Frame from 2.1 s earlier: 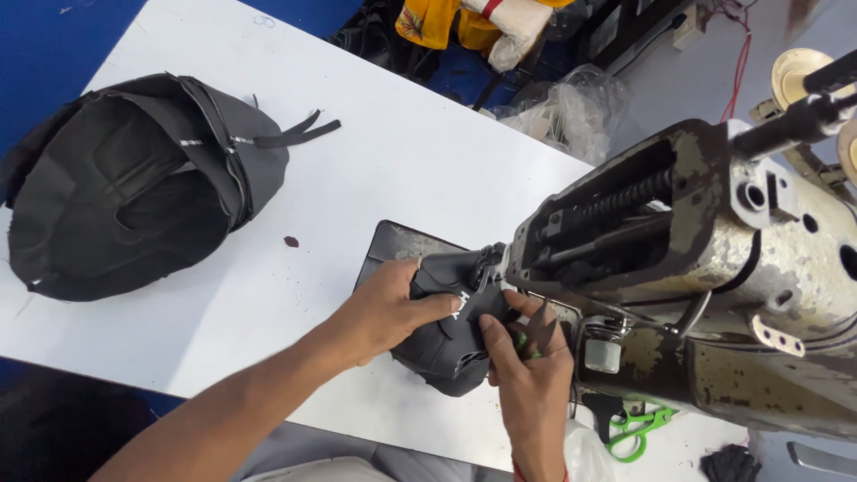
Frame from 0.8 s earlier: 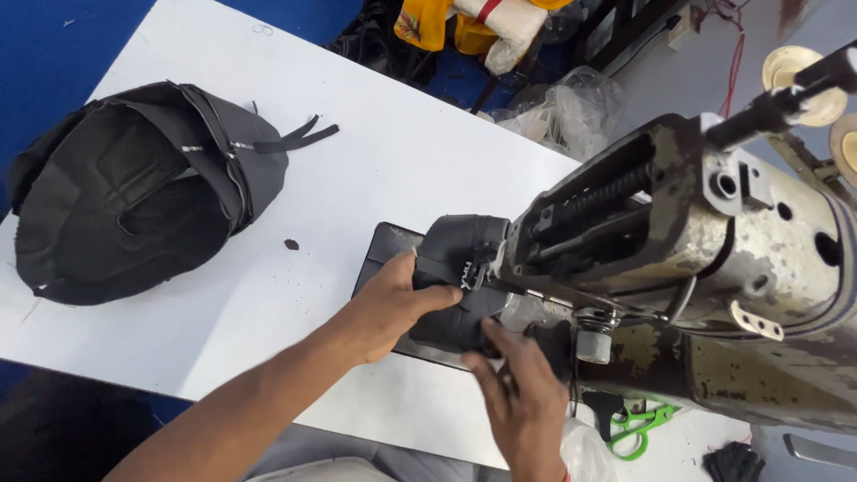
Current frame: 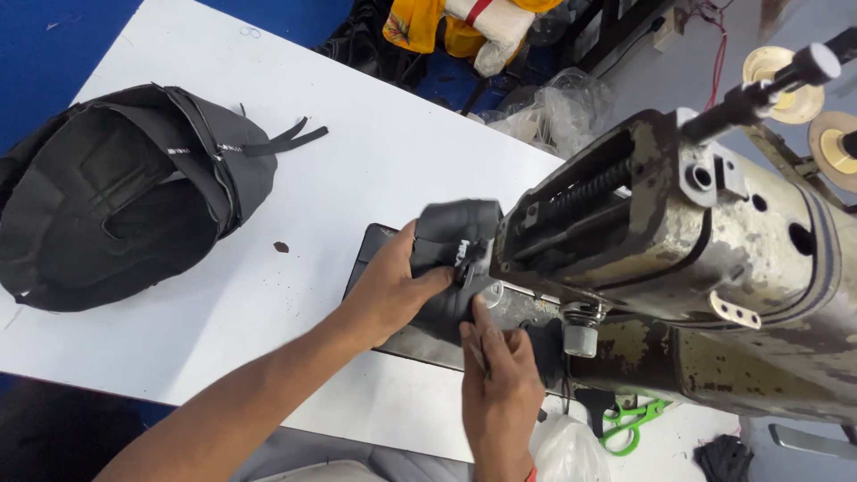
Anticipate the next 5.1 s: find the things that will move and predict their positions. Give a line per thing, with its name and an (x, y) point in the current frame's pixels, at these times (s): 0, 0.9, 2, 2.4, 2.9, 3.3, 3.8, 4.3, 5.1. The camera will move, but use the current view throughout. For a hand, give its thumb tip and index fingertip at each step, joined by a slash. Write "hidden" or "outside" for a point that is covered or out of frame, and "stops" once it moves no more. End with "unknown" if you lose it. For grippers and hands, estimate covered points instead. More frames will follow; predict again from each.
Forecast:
black shoe upper with HRX logo: (453, 265) (426, 271) (428, 301) (434, 299) (427, 303) (453, 285) (471, 264) (481, 243) (456, 239)
left hand: (455, 275)/(455, 237) (419, 298)/(415, 338) (444, 274)/(447, 240) (439, 298)/(447, 250) (441, 296)/(459, 251) (446, 291)/(452, 236) (467, 254)/(513, 231) (474, 241)/(516, 207) (443, 325)/(445, 301)
right hand: (468, 332)/(481, 298) (481, 333)/(497, 302) (474, 340)/(474, 305) (480, 339)/(478, 301) (487, 327)/(482, 295) (506, 314)/(491, 282) (497, 320)/(495, 288) (504, 320)/(500, 287) (441, 425)/(439, 402)

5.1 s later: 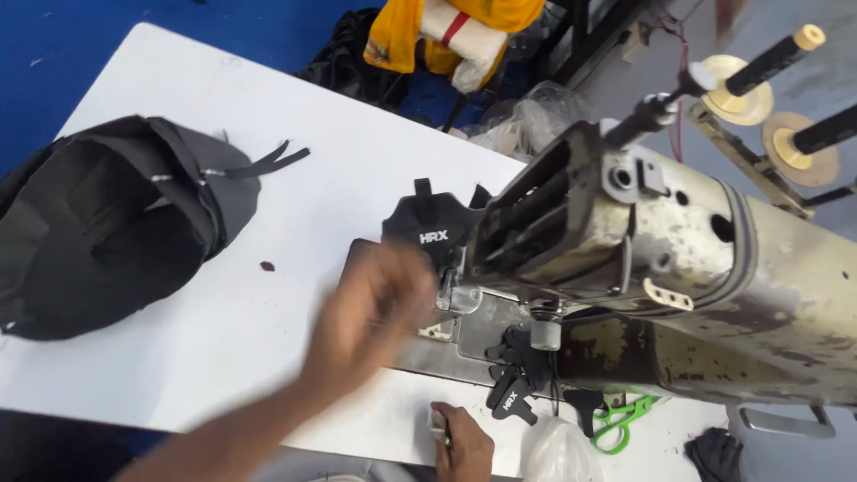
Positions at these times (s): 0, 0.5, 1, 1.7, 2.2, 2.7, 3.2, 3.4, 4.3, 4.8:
black shoe upper with pull strap: (104, 234) (104, 234) (104, 234) (127, 254) (126, 370) (328, 370) outside (451, 476) (444, 469) (444, 467)
black HRX logo patch: hidden hidden hidden hidden (531, 411) (474, 459) hidden hidden outside (457, 481)
green-handled thread snips: (439, 426) (454, 423) (555, 365) (573, 374) (571, 442) (518, 479) outside outside outside (529, 476)
right hand: (443, 426)/(439, 403) (452, 417)/(454, 404) (547, 361)/(555, 342) (550, 359)/(557, 359) (537, 423)/(546, 419) (491, 459)/(495, 457) outside (539, 469)/(544, 466) (471, 472)/(513, 436) (467, 465)/(514, 434)

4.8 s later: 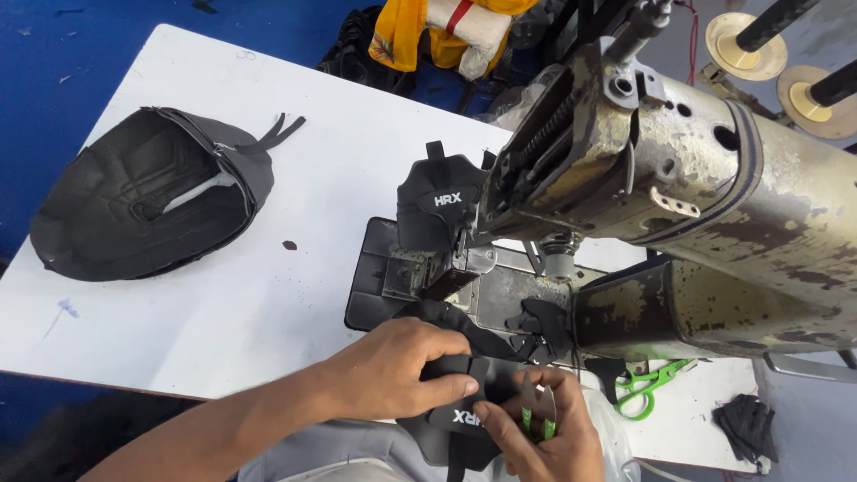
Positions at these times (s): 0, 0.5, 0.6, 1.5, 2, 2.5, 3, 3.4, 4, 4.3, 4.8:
black shoe upper with pull strap: (458, 391) (467, 393) (468, 400) (451, 399) (450, 398) (451, 397) (447, 393) (442, 365) (438, 264) (437, 258) (433, 253)
black HRX logo patch: (471, 414) (466, 397) (469, 401) (460, 398) (461, 396) (464, 395) (460, 393) (454, 374) (448, 288) (446, 283) (444, 275)
green-handled thread snips: (538, 411) (595, 389) (568, 390) (539, 373) (539, 371) (544, 377) (541, 372) (534, 357) (514, 260) (516, 263) (515, 255)
left hand: (470, 391)/(458, 378) (466, 375)/(453, 360) (468, 374)/(455, 358) (462, 377)/(453, 367) (458, 379)/(453, 365) (460, 376)/(450, 367) (458, 371)/(451, 364) (452, 345)/(431, 343) (445, 262)/(440, 271) (443, 253)/(439, 261) (431, 261)/(432, 251)
right hand: (480, 405)/(522, 377) (534, 383)/(551, 348) (517, 386)/(528, 335) (478, 395)/(504, 360) (477, 393)/(504, 364) (487, 399)/(507, 360) (478, 392)/(507, 363) (476, 374)/(502, 339) (476, 281)/(491, 250) (477, 272)/(486, 264) (468, 267)/(482, 250)

